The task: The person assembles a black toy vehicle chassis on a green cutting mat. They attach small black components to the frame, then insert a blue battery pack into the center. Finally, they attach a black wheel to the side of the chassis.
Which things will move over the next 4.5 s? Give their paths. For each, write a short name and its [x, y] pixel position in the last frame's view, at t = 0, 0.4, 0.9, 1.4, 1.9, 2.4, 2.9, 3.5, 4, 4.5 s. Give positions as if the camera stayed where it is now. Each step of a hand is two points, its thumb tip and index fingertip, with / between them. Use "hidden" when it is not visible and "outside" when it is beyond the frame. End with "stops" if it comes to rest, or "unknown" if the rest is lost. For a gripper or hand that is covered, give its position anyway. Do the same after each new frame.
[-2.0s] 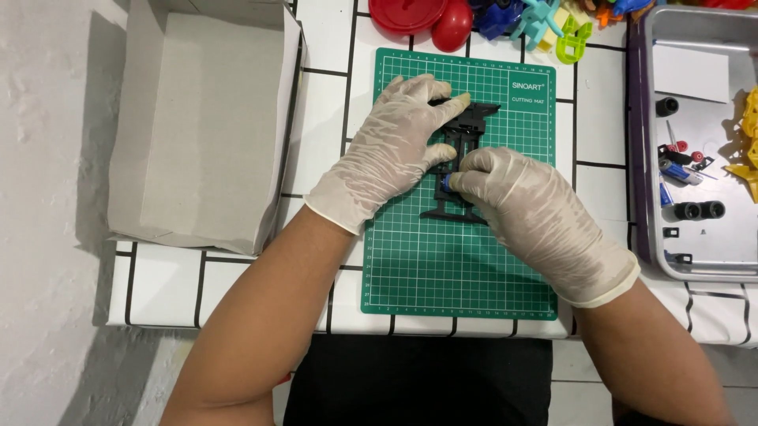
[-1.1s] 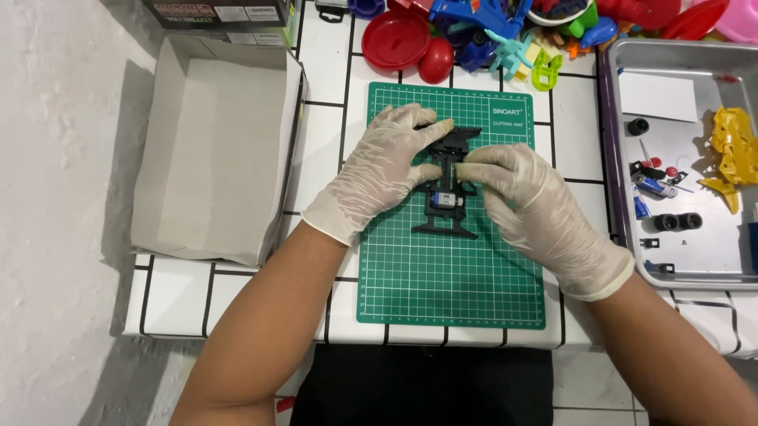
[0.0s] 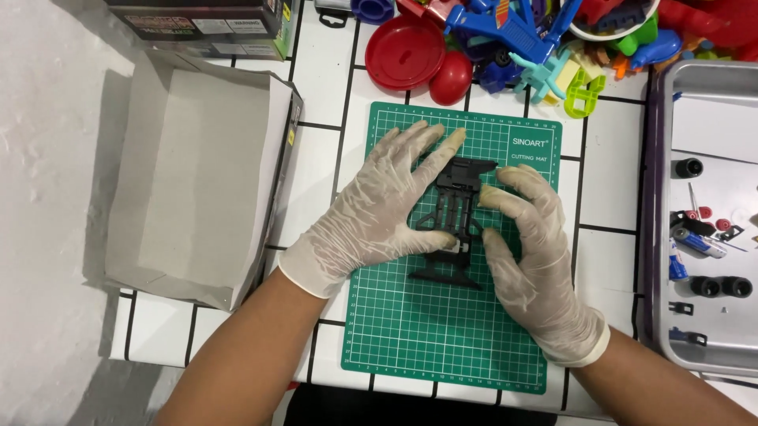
black toy car chassis: [454, 220] [454, 220] [454, 220] [454, 220] [454, 220] [454, 220] [454, 220] [454, 220] [468, 218] [477, 216]
small blue and silver motor: [450, 245] [448, 245] [448, 245] [448, 245] [448, 245] [448, 245] [448, 245] [448, 245] [459, 247] [469, 246]
left hand: [457, 246]/[461, 135] [457, 215]/[459, 130] [440, 176]/[443, 120] [442, 175]/[446, 132] [448, 180]/[453, 137] [444, 193]/[452, 142] [444, 193]/[447, 152] [447, 189]/[447, 149] [464, 191]/[466, 140] [471, 210]/[464, 159]
right hand: [489, 226]/[485, 195] [493, 221]/[484, 197] [507, 223]/[489, 191] [505, 220]/[495, 181] [510, 214]/[498, 175] [502, 216]/[501, 173] [496, 216]/[499, 172] [489, 213]/[501, 171] [482, 217]/[486, 221] [494, 212]/[494, 221]

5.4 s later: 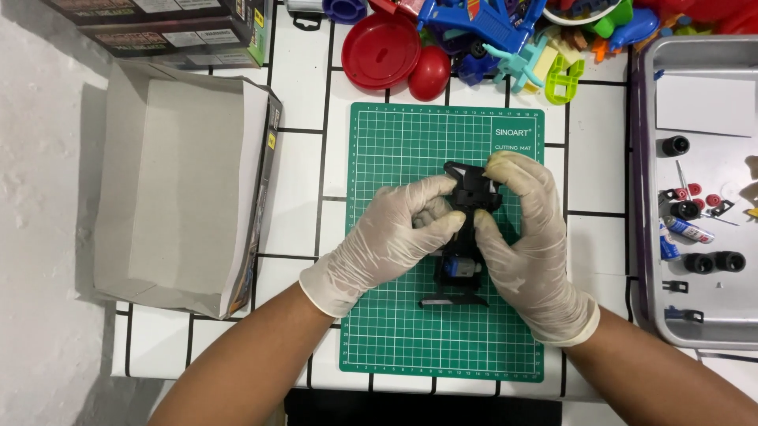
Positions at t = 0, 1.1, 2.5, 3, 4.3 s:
black toy car chassis: [464, 237] [453, 213] [447, 216] [449, 225] [447, 226]
small blue and silver motor: [461, 267] [446, 245] [444, 240] [444, 249] [443, 249]
black toy wheel: [699, 263] [699, 263] [699, 263] [699, 263] [731, 274]
left hand: [465, 223]/[468, 196] [446, 195]/[447, 171] [440, 203]/[429, 179] [450, 197]/[442, 177] [490, 238]/[497, 232]
right hand: [473, 206]/[492, 167] [489, 199]/[501, 167] [518, 191]/[507, 186] [530, 196]/[520, 196] [739, 280]/[739, 264]

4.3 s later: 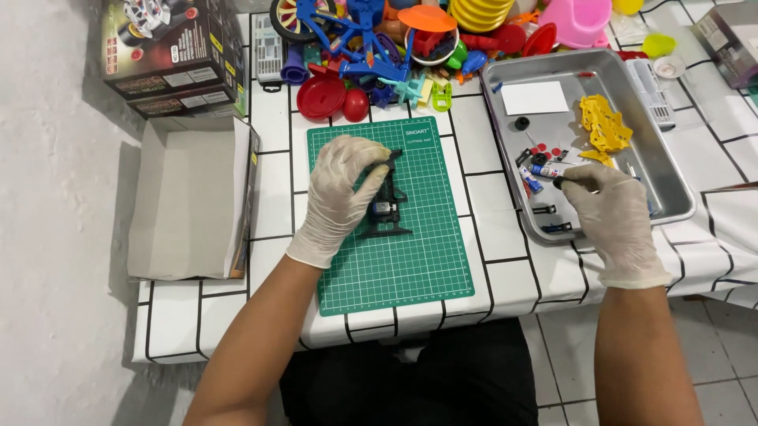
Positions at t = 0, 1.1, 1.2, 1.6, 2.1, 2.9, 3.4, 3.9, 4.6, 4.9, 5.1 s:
black toy wheel: [560, 182] [383, 155] [377, 154] [366, 155] [357, 145] [369, 153] [371, 154] [373, 155] [376, 161] stops
thin metal axle: [571, 163] hidden hidden [566, 162] [401, 138] [381, 157] [380, 156] [382, 160] [386, 167] stops
left hand: [385, 162]/[385, 155] [391, 158]/[392, 141] [383, 158]/[386, 140] [373, 158]/[372, 141] [363, 153]/[362, 132] [371, 153]/[371, 137] [374, 156]/[372, 140] [379, 161]/[374, 141] [382, 169]/[378, 151] stops
right hand: [565, 184]/[564, 176] [568, 164]/[565, 163] [566, 164]/[563, 168] [578, 168]/[581, 169] [426, 150]/[411, 145] [387, 160]/[385, 154] [389, 159]/[383, 154] [391, 160]/[385, 156] [396, 168]/[394, 170] [394, 171]/[391, 172] [390, 169]/[386, 170]

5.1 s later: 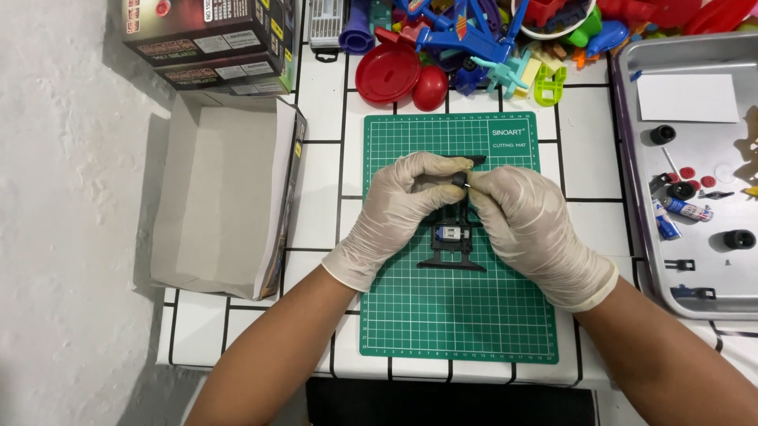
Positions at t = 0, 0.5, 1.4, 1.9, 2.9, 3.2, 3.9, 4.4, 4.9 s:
black toy car chassis: [451, 215] [451, 215] [451, 215] [451, 215] [453, 211] [461, 216] [442, 193] [456, 206] [473, 180]
small blue and silver motor: [449, 233] [449, 233] [449, 233] [449, 233] [450, 230] [465, 236] [470, 189] [476, 199] hidden
black toy wheel: [458, 180] [426, 149] [440, 157] [435, 155] [462, 245] [486, 300] [499, 214] hidden hidden
thin metal axle: [467, 186] [461, 156] [471, 158] [467, 159] [481, 222] [488, 279] [509, 194] hidden hidden
left hand: [468, 190]/[463, 161] [437, 157]/[429, 128] [455, 172]/[445, 131] [452, 166]/[445, 137] [438, 173]/[469, 146] [438, 174]/[464, 152] [399, 170]/[391, 173] [490, 227]/[477, 184] [502, 231]/[485, 221]
right hand: [475, 187]/[469, 188] [485, 166]/[494, 141] [502, 152]/[499, 158] [493, 162]/[493, 156] [489, 202]/[482, 215] [493, 256]/[494, 280] [532, 184]/[511, 196] [501, 193]/[497, 206] [494, 213]/[503, 216]

